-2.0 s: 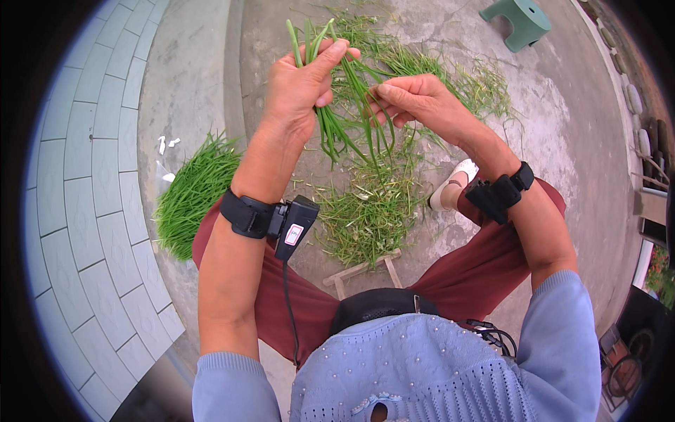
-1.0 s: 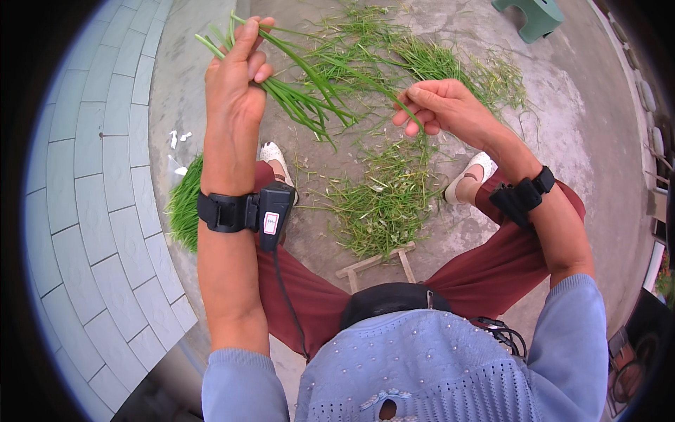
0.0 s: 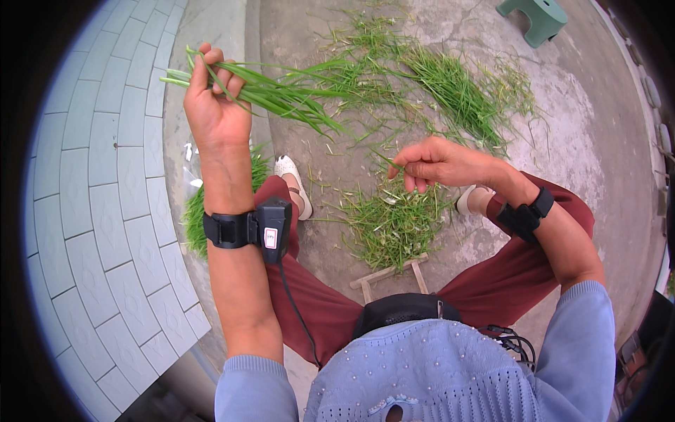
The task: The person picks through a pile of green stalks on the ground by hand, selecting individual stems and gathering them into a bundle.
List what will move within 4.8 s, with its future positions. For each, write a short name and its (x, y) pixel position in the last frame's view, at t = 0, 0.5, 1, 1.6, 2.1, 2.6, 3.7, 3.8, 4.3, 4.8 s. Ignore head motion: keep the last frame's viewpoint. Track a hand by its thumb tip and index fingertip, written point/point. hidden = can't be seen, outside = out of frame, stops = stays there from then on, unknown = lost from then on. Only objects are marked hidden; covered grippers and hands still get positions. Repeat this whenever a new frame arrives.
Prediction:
bundle of green chive stalks: (258, 91) (260, 89) (260, 93) (252, 96) (189, 121) (211, 207) hidden hidden hidden hidden
left hand: (196, 59)/(206, 45) (199, 61)/(203, 46) (195, 62)/(199, 46) (189, 66)/(189, 53) (149, 129)/(155, 117) (198, 221)/(193, 214) (104, 217)/(110, 210) (69, 210)/(75, 194) (245, 100)/(259, 95) (227, 122)/(243, 107)
right hand: (409, 172)/(393, 180) (417, 191)/(417, 193) (419, 189)/(423, 186) (422, 190)/(425, 187) (423, 189)/(426, 187) (420, 186)/(421, 183) (425, 190)/(428, 190) (428, 194)/(431, 194) (444, 219)/(445, 219) (380, 135)/(380, 137)

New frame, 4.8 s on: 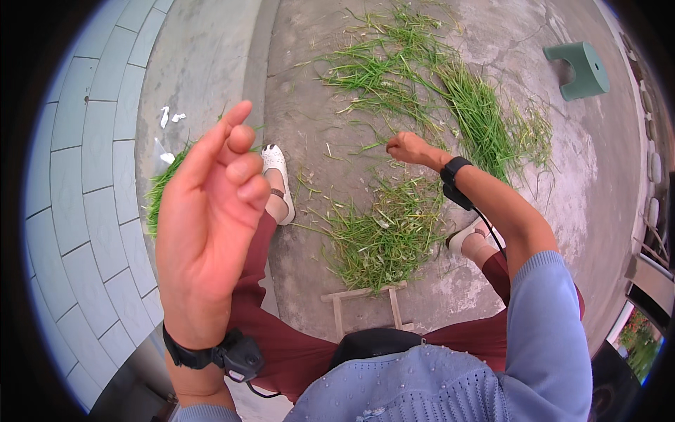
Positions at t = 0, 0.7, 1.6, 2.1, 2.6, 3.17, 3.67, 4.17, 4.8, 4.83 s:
small bunch of green chive stalks: (377, 145) (346, 96) (491, 168) (475, 177) (475, 187) (473, 188) (472, 187) (484, 190) (512, 208) (511, 210)
left hand: (217, 132)/(246, 105) (206, 159)/(243, 127) (478, 123)/(485, 133) (498, 164)/(498, 172) (508, 186)/(499, 196) (517, 187)/(506, 181) (509, 190)/(498, 185) (525, 193)/(513, 187) (529, 199)/(524, 193) (529, 199)/(523, 196)
right hand: (392, 151)/(390, 152) (351, 97)/(352, 95) (524, 132)/(512, 144) (516, 160)/(503, 159) (572, 172)/(560, 171) (528, 180)/(515, 182) (570, 171)/(556, 180) (545, 211)/(525, 204) (563, 161)/(537, 161) (562, 162)/(536, 163)

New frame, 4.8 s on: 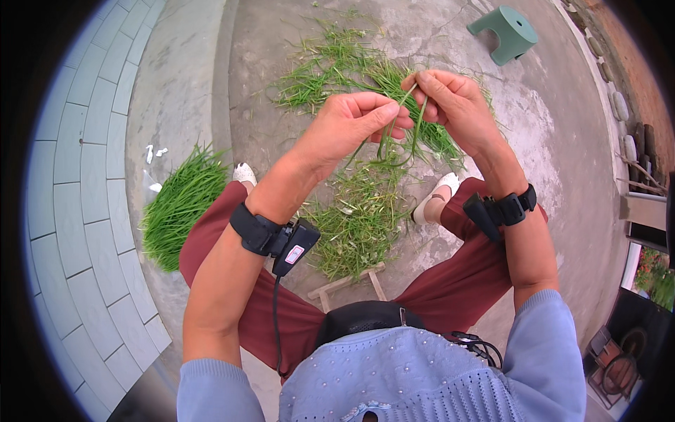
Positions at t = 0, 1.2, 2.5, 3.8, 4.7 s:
small bunch of green chive stalks: (397, 124) (392, 132) (386, 127) (382, 139) (361, 142)
left hand: (398, 106)/(407, 114) (373, 106)/(373, 110) (386, 117)/(392, 117) (386, 126)/(388, 131) (378, 124)/(376, 134)
right hand: (422, 75)/(405, 86) (387, 125)/(391, 137) (399, 104)/(390, 105) (397, 117)/(408, 130) (407, 125)/(402, 112)

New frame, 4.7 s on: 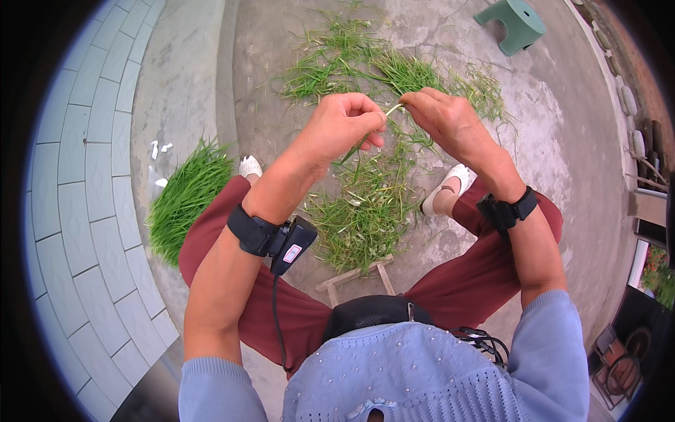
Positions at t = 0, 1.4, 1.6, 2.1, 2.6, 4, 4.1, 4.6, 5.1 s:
small bunch of green chive stalks: (367, 132) (379, 139) (365, 125) (367, 132) (317, 94) (277, 84) (278, 86) (247, 90) (228, 141)
left hand: (385, 113)/(383, 124) (398, 116)/(402, 135) (382, 100)/(390, 117) (391, 105)/(395, 121) (312, 46)/(325, 53) (249, 38)/(262, 39) (253, 37)/(266, 39) (217, 48)/(231, 48) (203, 92)/(219, 86)
right hand: (414, 114)/(409, 101) (404, 85)/(401, 94) (414, 85)/(411, 81) (407, 102)/(410, 104) (403, 111)/(397, 111) (367, 175)/(363, 180) (366, 164)/(369, 168) (396, 206)/(406, 200) (372, 114)/(370, 114)

